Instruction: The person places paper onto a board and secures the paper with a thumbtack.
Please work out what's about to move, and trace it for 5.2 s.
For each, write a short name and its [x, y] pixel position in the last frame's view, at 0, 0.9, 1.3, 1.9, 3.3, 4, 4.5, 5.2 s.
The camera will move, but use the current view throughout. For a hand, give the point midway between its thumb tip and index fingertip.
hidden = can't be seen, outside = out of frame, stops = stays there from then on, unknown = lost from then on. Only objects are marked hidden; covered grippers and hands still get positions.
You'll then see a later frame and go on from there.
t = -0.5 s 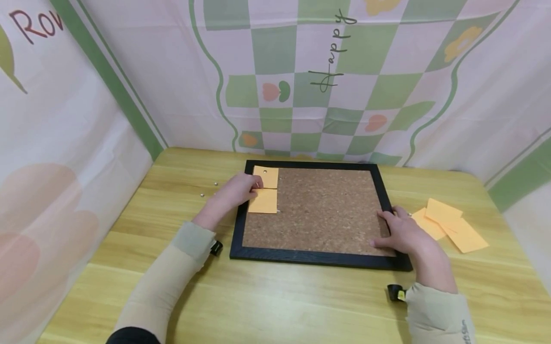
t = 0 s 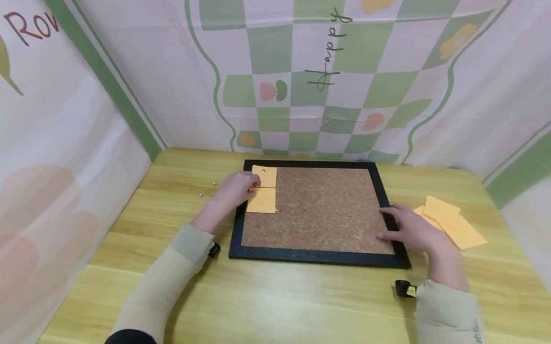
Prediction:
left hand: [269, 191] [268, 195] [270, 198] [271, 205] [268, 200] stops
right hand: [391, 222] [421, 213] [419, 213] [421, 214] [414, 213] [418, 211] [422, 211] [420, 207]

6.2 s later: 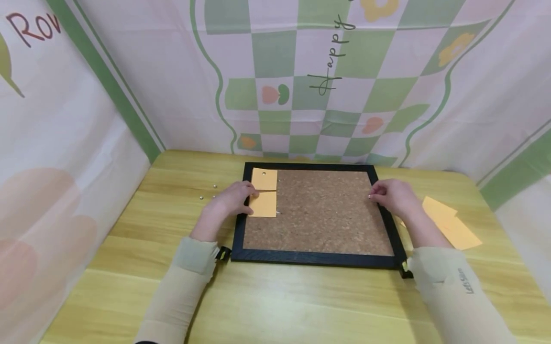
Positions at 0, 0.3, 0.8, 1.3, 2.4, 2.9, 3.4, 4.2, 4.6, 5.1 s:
small metal thumbtack: [369, 196] [353, 196] [323, 198] [297, 201] [266, 195] stops
right hand: [380, 197] [364, 196] [336, 197] [310, 199] [278, 194] stops

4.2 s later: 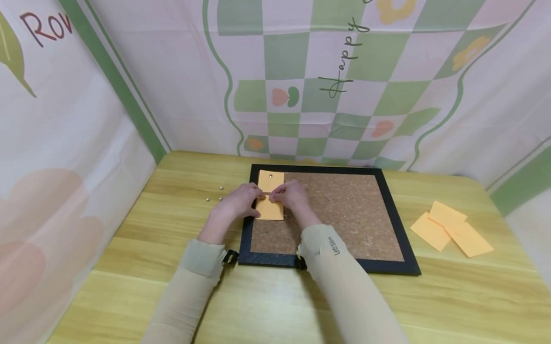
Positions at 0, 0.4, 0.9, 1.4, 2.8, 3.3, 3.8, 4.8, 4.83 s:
right hand: [283, 197] [283, 198] [284, 198] [284, 198] [285, 200] [286, 200] [286, 200] [361, 211] [364, 213]

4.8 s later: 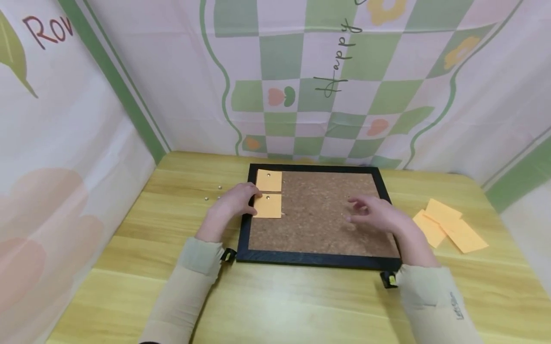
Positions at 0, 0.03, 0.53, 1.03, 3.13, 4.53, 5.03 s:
orange square paper note: [443, 213] [443, 213] [443, 213] [440, 212] [445, 195] [339, 205] [306, 217]
right hand: [358, 209] [361, 210] [406, 210] [457, 209] [473, 193] [356, 196] [323, 209]

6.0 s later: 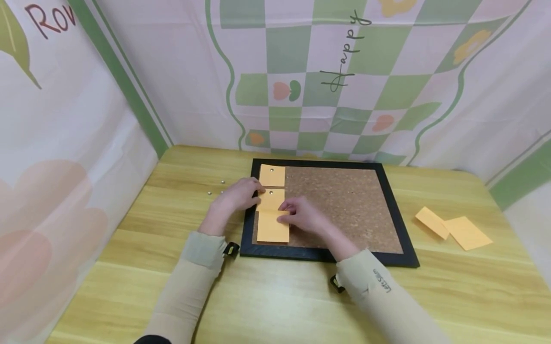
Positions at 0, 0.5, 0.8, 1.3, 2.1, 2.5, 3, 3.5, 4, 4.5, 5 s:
right hand: [290, 216] [286, 219] [284, 220] [284, 221] [286, 220] [288, 226] [289, 236] stops

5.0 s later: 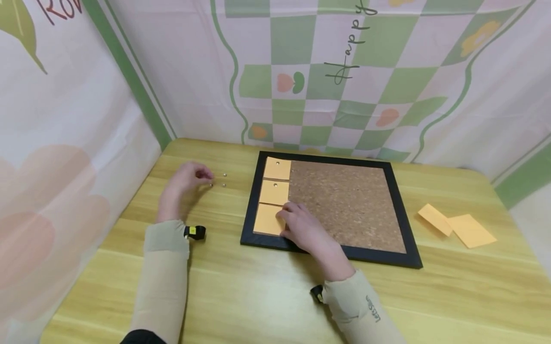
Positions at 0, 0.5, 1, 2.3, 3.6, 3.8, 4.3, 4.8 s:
small metal thumbtack: [211, 184] [211, 185] [212, 185] [218, 177] [240, 187] [241, 188] [244, 187] [254, 189]
left hand: [223, 181] [223, 186] [223, 186] [229, 179] [251, 188] [252, 190] [255, 188] [265, 189]

